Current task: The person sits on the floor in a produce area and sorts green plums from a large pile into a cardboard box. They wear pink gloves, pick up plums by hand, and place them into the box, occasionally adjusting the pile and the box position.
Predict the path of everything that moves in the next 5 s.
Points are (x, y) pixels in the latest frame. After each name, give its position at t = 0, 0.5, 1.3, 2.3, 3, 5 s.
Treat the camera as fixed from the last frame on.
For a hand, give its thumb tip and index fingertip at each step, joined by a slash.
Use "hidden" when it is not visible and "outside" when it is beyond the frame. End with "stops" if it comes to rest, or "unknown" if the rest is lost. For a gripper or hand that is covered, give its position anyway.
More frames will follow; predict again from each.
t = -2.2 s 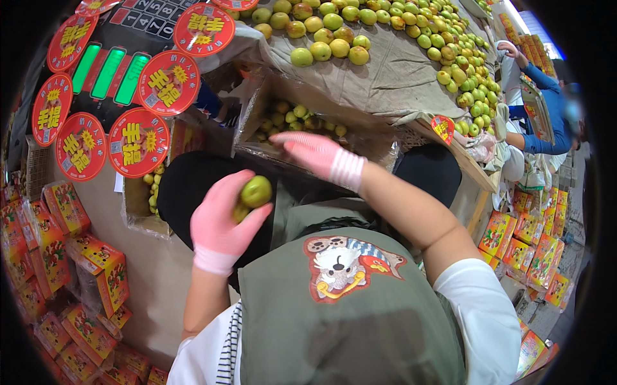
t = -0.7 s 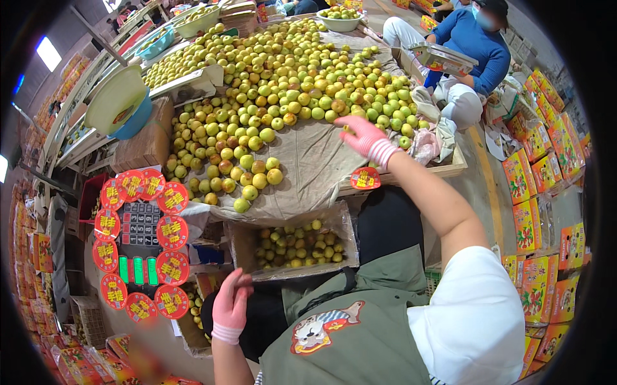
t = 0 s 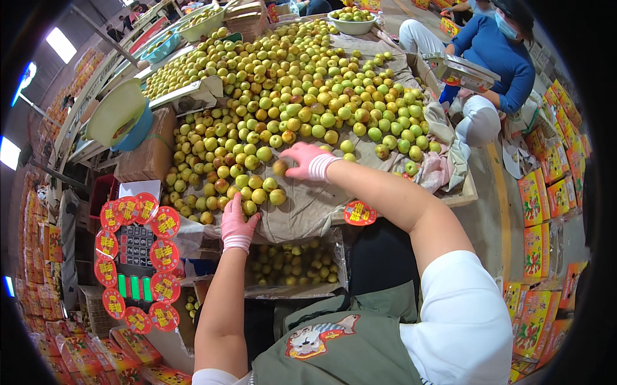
bunch of green plums: (313, 133) (294, 143) (308, 167) (286, 187) (281, 192) hidden
left hand: (258, 216)/(237, 193) (260, 216)/(240, 200) (259, 211)/(241, 197) (246, 208)/(238, 194) (243, 208)/(235, 194) unknown
right hand: (289, 173)/(284, 155) (311, 93)/(315, 89) (352, 97)/(349, 91) (319, 187)/(306, 165) (297, 125)/(295, 110) unknown

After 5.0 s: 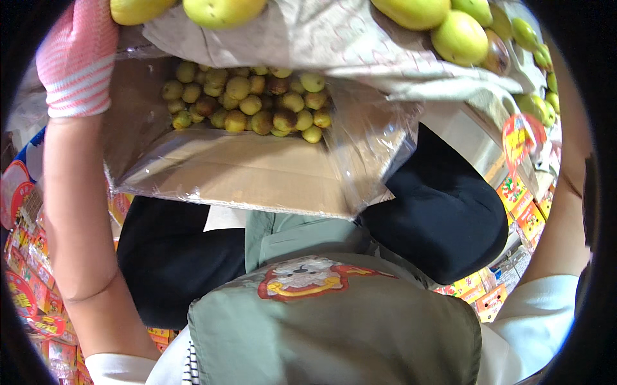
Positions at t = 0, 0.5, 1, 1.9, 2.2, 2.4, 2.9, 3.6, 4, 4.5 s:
yellow-green plum: hidden hidden hidden (491, 20) (491, 20) (487, 19) (487, 10) (226, 27) hidden hidden

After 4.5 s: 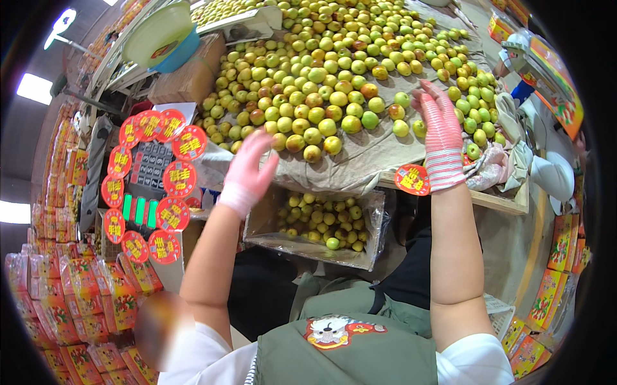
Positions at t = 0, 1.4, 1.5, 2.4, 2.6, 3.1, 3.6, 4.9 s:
bunch of green plums: (316, 125) (323, 152) (324, 156) (312, 173) (319, 180) hidden hidden hidden
left hand: (275, 158)/(273, 139) (274, 125)/(269, 111) (280, 126)/(277, 110) (308, 133)/(307, 133) (304, 86)/(299, 79) (338, 76)/(328, 65) (341, 149)/(350, 128) (278, 113)/(273, 101)
right hand: (422, 94)/(419, 82) (354, 138)/(349, 126) (351, 145)/(342, 133) (344, 194)/(336, 181) (334, 182)/(330, 169) (340, 185)/(334, 169) (339, 190)/(332, 175) (330, 263)/(319, 249)

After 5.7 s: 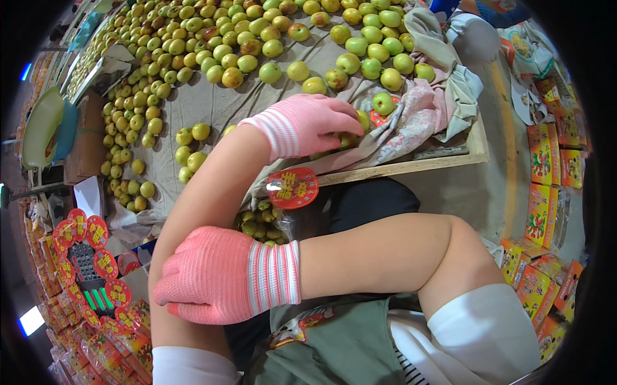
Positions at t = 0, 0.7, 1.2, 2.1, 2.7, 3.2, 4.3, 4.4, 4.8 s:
plastic-lined cardboard box: (265, 221) (265, 221) (265, 221) (265, 221) (265, 221) (265, 221) (265, 221) (265, 221) (216, 276)
handful of green plums: (347, 133) (256, 150) (214, 182) hidden hidden hidden hidden hidden hidden
handful of green plums: hidden hidden hidden hidden hidden (167, 151) (228, 204) (231, 222) hidden
left hand: (333, 141)/(358, 128) (259, 176)/(263, 156) (205, 197)/(208, 162) (184, 196)/(178, 182) (160, 175)/(143, 161) (181, 192)/(174, 191) (234, 212)/(215, 203) (237, 232)/(221, 222) (236, 275)/(227, 258)
right hand: (177, 307)/(174, 298) (137, 269)/(131, 258) (410, 192)/(404, 194) (356, 206)/(349, 199) (356, 203)/(350, 200) (367, 205)/(357, 198) (373, 192)/(371, 192) stops

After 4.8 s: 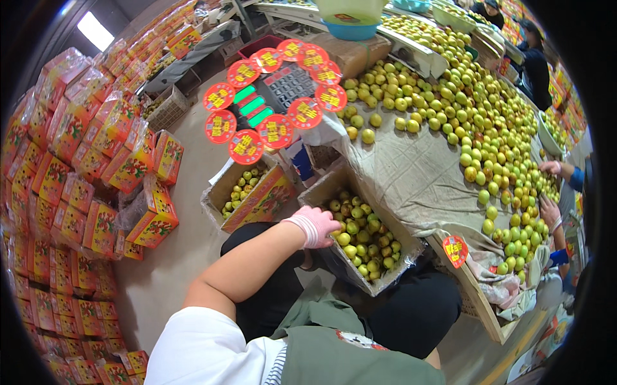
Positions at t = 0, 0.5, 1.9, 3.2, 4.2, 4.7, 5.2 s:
plastic-lined cardboard box: (359, 231) (356, 228) (358, 209) (358, 207) (353, 207) (353, 210) (348, 212)
left hand: (329, 244)/(335, 229) (337, 255)/(343, 240) (348, 277)/(353, 269) (358, 264)/(360, 258) (360, 275)/(363, 262) (359, 284)/(361, 268) (355, 270)/(358, 261)
right hand: (410, 306)/(407, 307) (412, 314)/(409, 316) (355, 196)/(360, 188) (414, 133)/(418, 127) (408, 135)/(412, 121) (386, 119)/(384, 114) (404, 82)/(401, 77)

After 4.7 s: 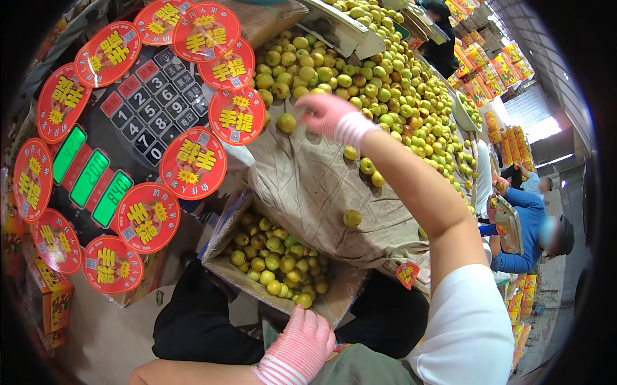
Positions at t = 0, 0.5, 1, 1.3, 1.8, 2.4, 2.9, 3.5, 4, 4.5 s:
plastic-lined cardboard box: (282, 262) (276, 263) (273, 262) (276, 259) (281, 258) (279, 257) (281, 260) (270, 265) (276, 268) (272, 271)
yellow plum: hidden hidden (329, 89) (316, 175) hidden hidden hidden hidden hidden hidden
yellow-green plum: hidden hidden hidden hidden hidden hidden hidden (287, 151) (287, 151) (320, 137)
left hand: (330, 348)/(322, 329) (320, 338)/(314, 323) (320, 338)/(314, 327) (326, 338)/(319, 322) (330, 341)/(320, 322) (318, 331)/(313, 315) (320, 327)/(313, 312) (329, 345)/(325, 330) (326, 351)/(325, 336) (322, 358)/(321, 341)
right hand: (302, 119)/(296, 110) (322, 63)/(316, 56) (327, 102)/(322, 81) (308, 199)/(303, 175) (285, 93)/(280, 87) (292, 64)/(296, 52) (309, 73)/(327, 63) (314, 224)/(306, 200) (351, 206)/(341, 195) (337, 139)/(325, 129)

